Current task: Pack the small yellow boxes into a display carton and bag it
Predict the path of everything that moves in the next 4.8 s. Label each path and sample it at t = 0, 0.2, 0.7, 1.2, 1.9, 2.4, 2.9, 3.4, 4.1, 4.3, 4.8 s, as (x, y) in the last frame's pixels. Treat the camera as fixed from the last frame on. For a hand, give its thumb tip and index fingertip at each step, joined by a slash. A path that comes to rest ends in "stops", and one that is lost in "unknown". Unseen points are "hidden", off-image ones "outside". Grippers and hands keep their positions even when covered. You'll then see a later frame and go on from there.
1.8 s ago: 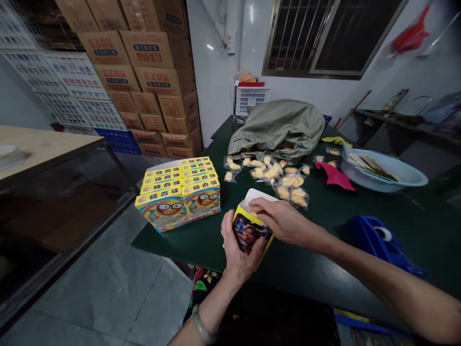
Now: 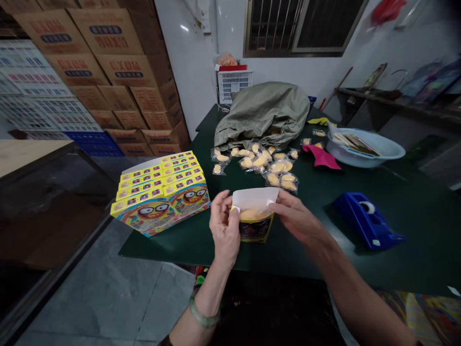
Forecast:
left hand: (236, 208)/(228, 195) (238, 206)/(237, 211) (243, 208)/(241, 204) (245, 207)/(246, 212) (254, 235)/(246, 208) (252, 221)/(249, 212) (251, 217)/(249, 211) (263, 213)/(274, 214) (275, 212)/(274, 213) (274, 210)/(269, 216) (264, 212)/(265, 214)
right hand: (268, 205)/(263, 195) (271, 208)/(274, 211) (268, 218)/(266, 214) (265, 215)/(264, 215) (266, 231)/(262, 215) (262, 227)/(269, 210) (255, 222)/(260, 203) (260, 218)/(278, 189) (258, 219)/(276, 188) (251, 223)/(267, 193) (251, 224)/(266, 199)

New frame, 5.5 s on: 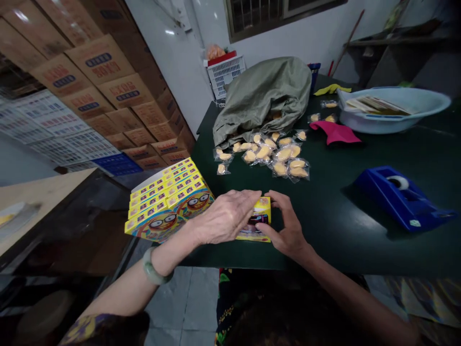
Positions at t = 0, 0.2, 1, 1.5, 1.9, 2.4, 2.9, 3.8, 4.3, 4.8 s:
small yellow snack box: (256, 221) (247, 222) (242, 228) (242, 229) (241, 228) (243, 228) (238, 230) (249, 218) (263, 210) (268, 210)
left hand: (251, 214)/(266, 193) (242, 231)/(233, 183) (233, 216)/(229, 199) (234, 216)/(226, 208) (233, 216)/(223, 205) (231, 216)/(223, 211) (232, 217)/(225, 214) (249, 228)/(234, 208) (266, 219)/(261, 209) (264, 209)/(266, 208)
right hand: (258, 220)/(265, 194) (257, 220)/(254, 206) (237, 212)/(230, 210) (232, 211)/(236, 212) (228, 211)/(230, 213) (233, 211)/(238, 213) (236, 215)/(226, 214) (264, 221)/(263, 200) (271, 212)/(268, 202) (284, 204)/(280, 200)

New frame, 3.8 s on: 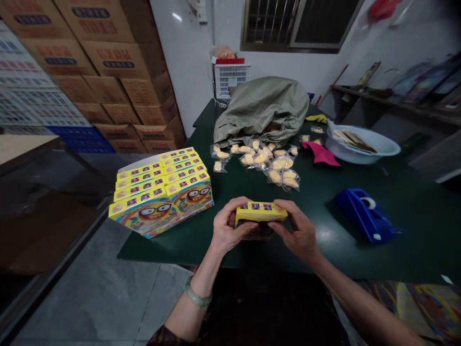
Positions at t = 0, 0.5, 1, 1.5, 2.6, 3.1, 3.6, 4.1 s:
small yellow snack box: (259, 216) (272, 210) (278, 210) (277, 210) (280, 213) (286, 212) (278, 207) (278, 207)
piece of clear tape: hidden hidden hidden hidden (407, 223) (397, 240) (327, 228) (289, 200)
left hand: (257, 226)/(247, 204) (274, 220)/(273, 209) (273, 210)/(277, 208) (274, 208)/(277, 206) (276, 210)/(278, 205) (280, 208)/(279, 204) (276, 207)/(277, 205) (277, 210)/(274, 208)
right hand: (271, 221)/(275, 200) (279, 213)/(279, 203) (293, 207)/(289, 203) (399, 217)/(399, 222) (409, 221)/(421, 227) (398, 230)/(407, 238) (335, 230)/(330, 229) (294, 209)/(293, 186)

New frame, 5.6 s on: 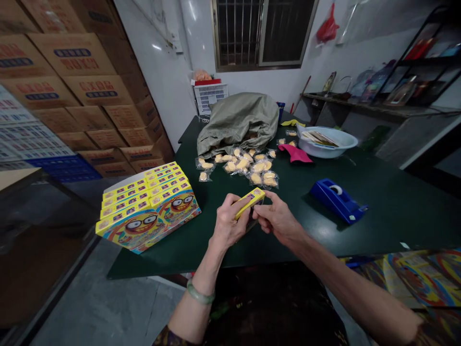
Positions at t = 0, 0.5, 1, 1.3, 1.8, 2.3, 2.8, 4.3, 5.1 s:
small yellow snack box: (249, 205) (246, 211) (233, 211) (218, 221) (203, 243) (189, 200) (71, 243) (19, 303) (112, 152)
left hand: (248, 208)/(254, 197) (245, 203)/(246, 195) (212, 215)/(204, 200) (192, 211)/(181, 210) (174, 237)/(175, 229) (32, 297)/(69, 280) outside/(8, 265) outside (95, 199)/(103, 197)
right hand: (253, 205)/(259, 193) (249, 218)/(251, 208) (266, 216)/(259, 210) (241, 226)/(238, 217) (229, 239)/(200, 221) (190, 174)/(192, 176) (129, 228)/(127, 207) outside/(24, 221) (121, 139)/(132, 134)

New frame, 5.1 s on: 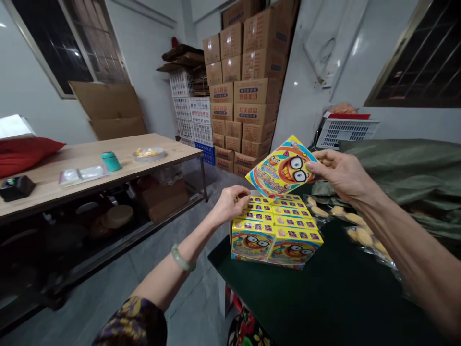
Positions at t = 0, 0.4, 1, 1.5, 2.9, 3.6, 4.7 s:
small yellow snack box: (283, 170) (268, 197) (279, 258) (280, 266) (285, 285) (277, 251) (287, 306)
left hand: (250, 198)/(252, 198) (253, 200)/(254, 191) (264, 261)/(270, 247) (265, 270)/(271, 257) (264, 298)/(259, 277) (259, 278)/(260, 262) (251, 210)/(251, 197)
right hand: (302, 165)/(306, 161) (292, 176)/(284, 176) (278, 216)/(288, 217) (288, 242)/(280, 220) (307, 290)/(293, 272) (291, 256)/(287, 238) (301, 307)/(295, 293)

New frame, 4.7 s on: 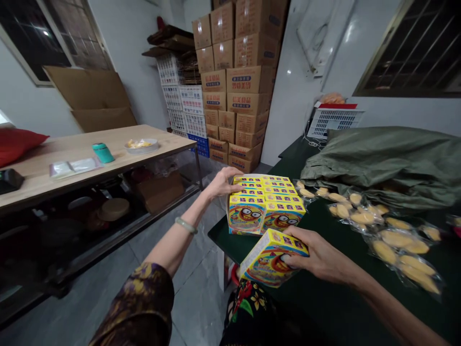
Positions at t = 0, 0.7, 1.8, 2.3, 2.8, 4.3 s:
small yellow snack box: (274, 258) (280, 233) (254, 194) (248, 200) (249, 200) hidden
left hand: (244, 189)/(244, 178) (246, 217)/(257, 190) (241, 204)/(232, 181) unknown
right hand: (285, 257)/(280, 249) (285, 235)/(279, 221) (262, 192)/(264, 184) (251, 198)/(253, 191) (253, 199)/(253, 189) unknown

